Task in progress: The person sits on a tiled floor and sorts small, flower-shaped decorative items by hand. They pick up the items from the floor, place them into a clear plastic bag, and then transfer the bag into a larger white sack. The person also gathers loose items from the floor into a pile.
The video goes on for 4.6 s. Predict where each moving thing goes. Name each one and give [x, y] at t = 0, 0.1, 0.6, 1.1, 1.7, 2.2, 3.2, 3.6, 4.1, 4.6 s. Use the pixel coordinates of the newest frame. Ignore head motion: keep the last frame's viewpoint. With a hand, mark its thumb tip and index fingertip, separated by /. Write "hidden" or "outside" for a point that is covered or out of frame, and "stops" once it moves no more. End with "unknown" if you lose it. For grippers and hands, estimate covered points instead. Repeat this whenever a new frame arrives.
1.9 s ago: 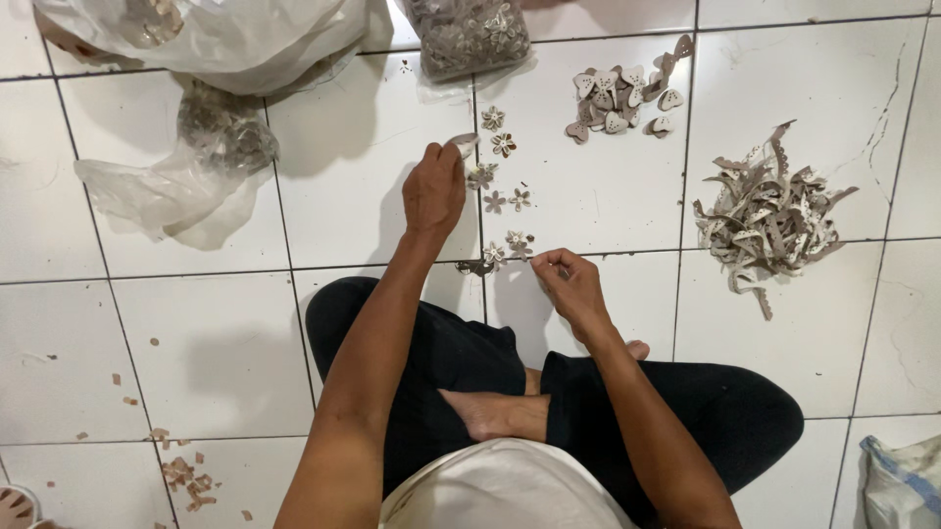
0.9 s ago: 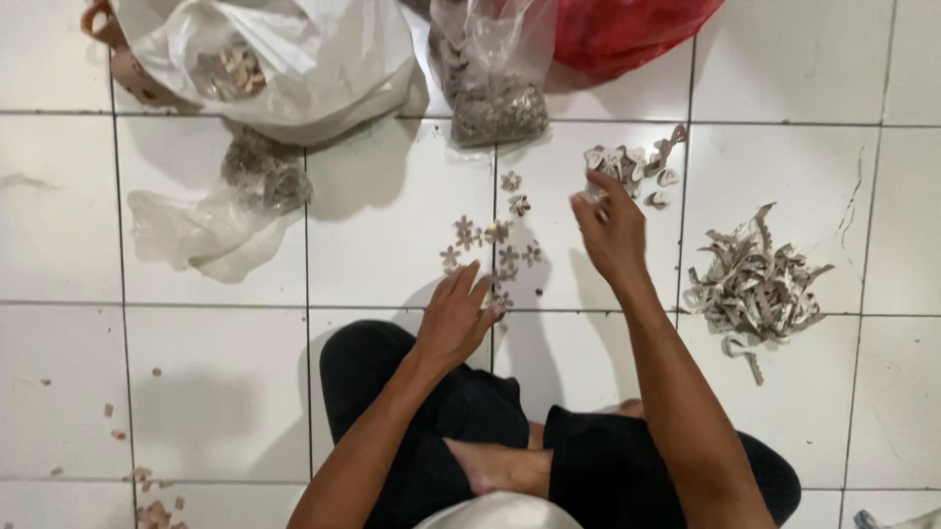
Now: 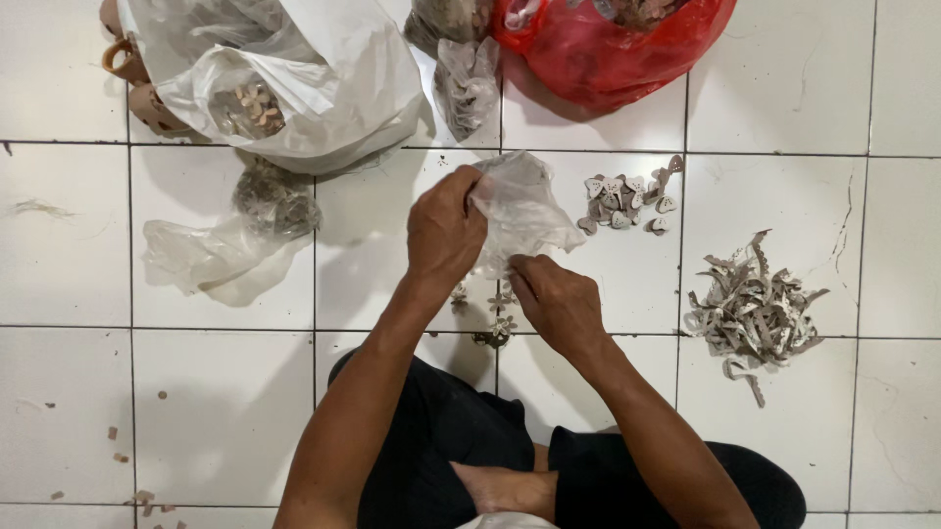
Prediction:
clear plastic bag of flower cutouts: [247, 228] [247, 228] [247, 228] [247, 228] [247, 228] [247, 228] [246, 219] [251, 257] [308, 306] [490, 377]
larger clear bag of grey ornaments: [518, 209] [525, 202] [549, 214] [547, 164] [446, 80] [446, 80] [464, 85] [476, 96] [490, 119] [490, 119]
small clear bag of brown ornaments: [468, 88] [468, 88] [470, 77] [457, 100] [441, 163] stops
large white plastic sack: [279, 76] [279, 76] [279, 76] [279, 76] [300, 59] [273, 54] [292, 189] stops
left hand: [476, 197]/[483, 191] [504, 226]/[515, 217] [488, 107]/[467, 64] [451, 104]/[453, 94] [340, 200]/[348, 187] [371, 207]/[384, 195] [261, 243]/[246, 223] [269, 293]/[268, 280] [288, 285]/[301, 300] [462, 387]/[461, 354]
right hand: [511, 276]/[514, 263] [526, 268]/[533, 249] [568, 266]/[576, 259] [593, 160]/[586, 172] [418, 133]/[415, 104] [368, 142]/[411, 76] outside [489, 21]/[490, 42] [394, 330]/[396, 291] [539, 365]/[537, 359]

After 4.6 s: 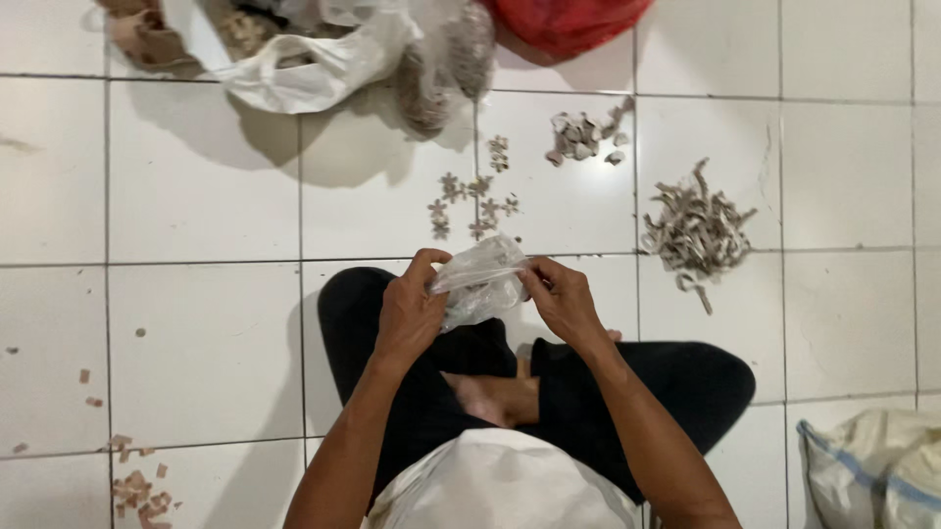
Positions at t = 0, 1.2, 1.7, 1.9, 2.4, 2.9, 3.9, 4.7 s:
clear plastic bag of flower cutouts: [479, 279] [501, 277] [514, 264] [512, 262] [488, 271] [511, 265] [536, 298] [534, 289]
heart-shaped cutout: hidden hidden hidden hidden [580, 244] [612, 183] hidden hidden
left hand: [454, 287]/[451, 260] [473, 256]/[453, 237] [466, 247]/[473, 245] [462, 240]/[471, 234] [441, 233]/[464, 225] [433, 234]/[458, 222] [487, 296]/[496, 288] [499, 306]/[496, 278]
right hand: [521, 273]/[520, 272] [512, 291]/[510, 290] [521, 275]/[519, 274] [528, 277]/[529, 262] [588, 236]/[582, 243] [626, 174]/[617, 173] [561, 295]/[540, 288] [561, 299]/[555, 287]

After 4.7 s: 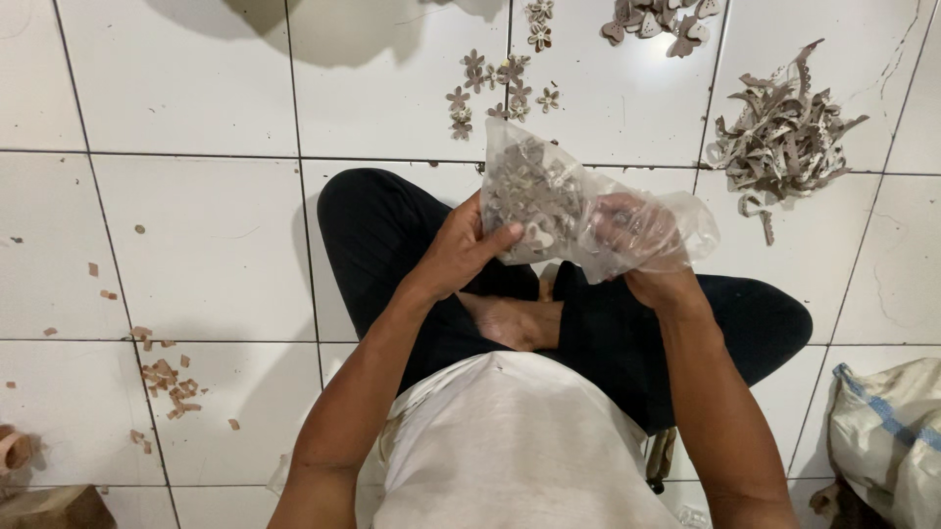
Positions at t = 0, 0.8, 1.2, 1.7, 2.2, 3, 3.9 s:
clear plastic bag of flower cutouts: [566, 210] [551, 192] [545, 195] [519, 185] [505, 162] [503, 151] [478, 129]
left hand: [522, 228]/[523, 193] [509, 211]/[512, 188] [506, 209]/[515, 195] [491, 181]/[467, 158] [482, 163]/[457, 136] [447, 140]/[444, 139] [420, 124]/[413, 120]
right hand: [598, 224]/[592, 208] [583, 205]/[578, 198] [561, 223]/[563, 208] [545, 195]/[530, 181] [522, 200]/[516, 186] [521, 193]/[522, 193] [520, 163]/[509, 155]

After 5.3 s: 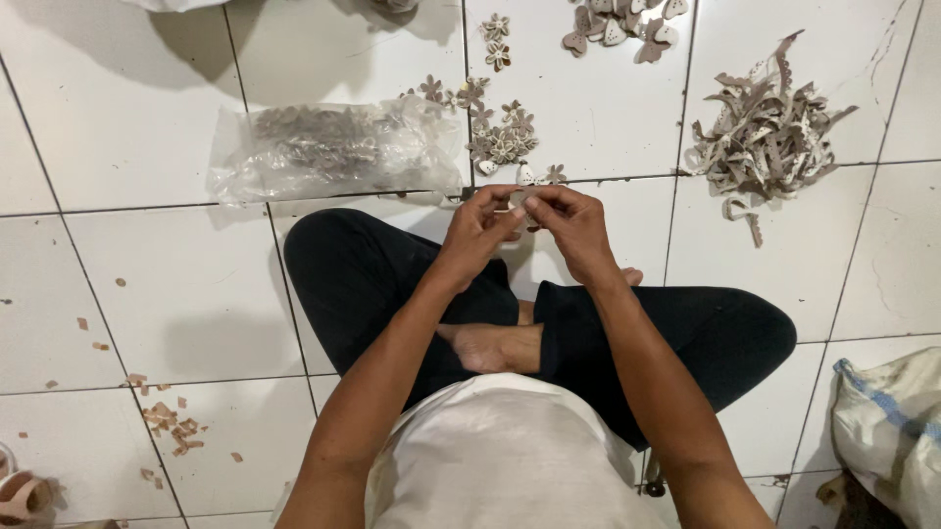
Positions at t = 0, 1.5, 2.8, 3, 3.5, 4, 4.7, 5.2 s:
clear plastic bag of flower cutouts: [335, 147] [335, 147] [335, 147] [335, 147] [335, 147] [335, 147] [335, 147] [316, 160]
heart-shaped cutout: [520, 201] [646, 55] hidden hidden hidden hidden hidden hidden
heart-shaped cutout: hidden hidden [511, 195] [510, 208] [512, 199] [522, 186] [665, 36] hidden
left hand: [520, 213]/[521, 196] [489, 204]/[490, 193] [500, 196]/[497, 192] [509, 200]/[513, 201] [493, 185]/[496, 183] [521, 194]/[515, 180] [485, 197]/[472, 150] [401, 211]/[396, 206]
right hand: [530, 203]/[525, 195] [647, 73]/[658, 61] [533, 202]/[525, 196] [519, 206]/[515, 211] [522, 200]/[521, 198] [531, 172]/[528, 181] [653, 46]/[673, 21] [403, 184]/[400, 181]

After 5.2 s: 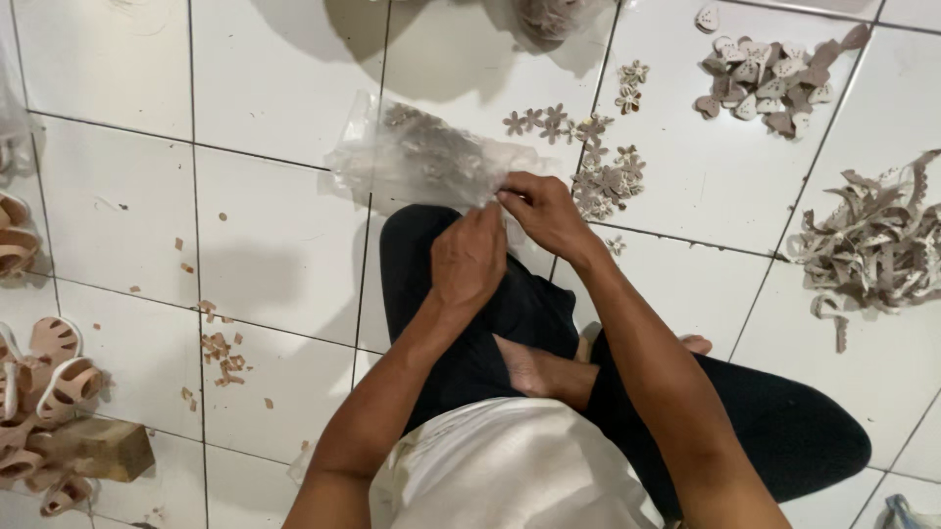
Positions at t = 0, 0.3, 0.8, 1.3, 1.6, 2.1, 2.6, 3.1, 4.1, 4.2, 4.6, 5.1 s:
clear plastic bag of flower cutouts: [434, 159] [434, 155] [478, 158] [557, 195] [575, 193] [560, 189] [413, 258] [435, 223] [443, 211] stops
small bunch of grey cutouts: hidden hidden hidden hidden hidden hidden hidden hidden [623, 131] [639, 130] [636, 166] [709, 164]
left hand: [499, 226]/[495, 220] [473, 233]/[478, 218] [411, 170]/[419, 137] [516, 189]/[504, 156] [547, 180]/[548, 140] [549, 186]/[530, 132] [293, 247]/[300, 232] [418, 244]/[387, 204] [437, 221]/[413, 190] stops
right hand: [501, 200]/[499, 196] [504, 177]/[486, 160] [535, 163]/[529, 170] [607, 202]/[616, 192] [622, 213]/[626, 200] [601, 221]/[609, 201] [615, 224]/[619, 210] [553, 206]/[560, 195] [644, 135]/[631, 135] [661, 139]/[642, 134] [634, 162]/[630, 167] [732, 141]/[717, 147]

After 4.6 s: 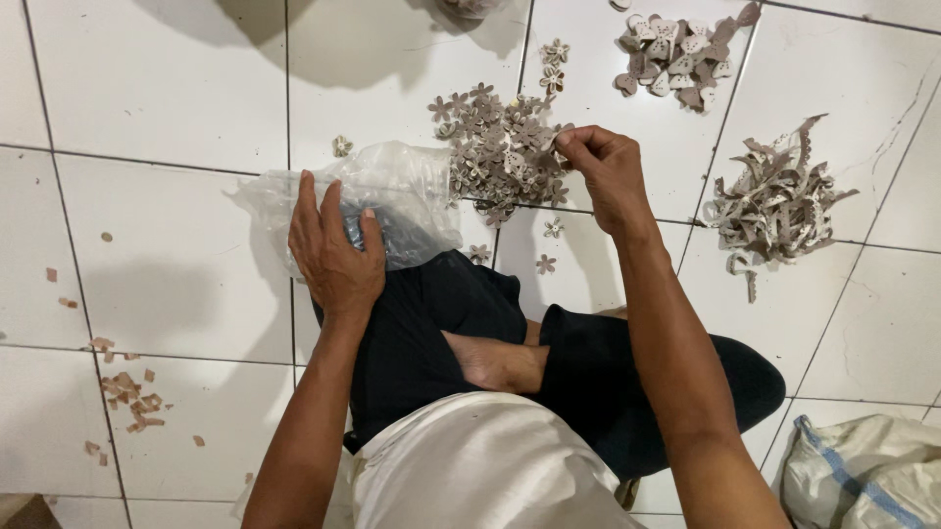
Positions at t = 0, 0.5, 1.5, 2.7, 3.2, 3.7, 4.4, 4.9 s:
small bunch of grey cutouts: [563, 144] [630, 139] hidden hidden hidden hidden hidden hidden
grey-brown cutout: hidden hidden [527, 193] [597, 134] hidden hidden hidden hidden
right hand: [562, 140]/[558, 146] [648, 115]/[636, 122] [540, 198]/[539, 192] [614, 135]/[606, 138] [621, 157]/[620, 152] [549, 212]/[555, 212] [442, 205]/[458, 200] [622, 163]/[623, 163]

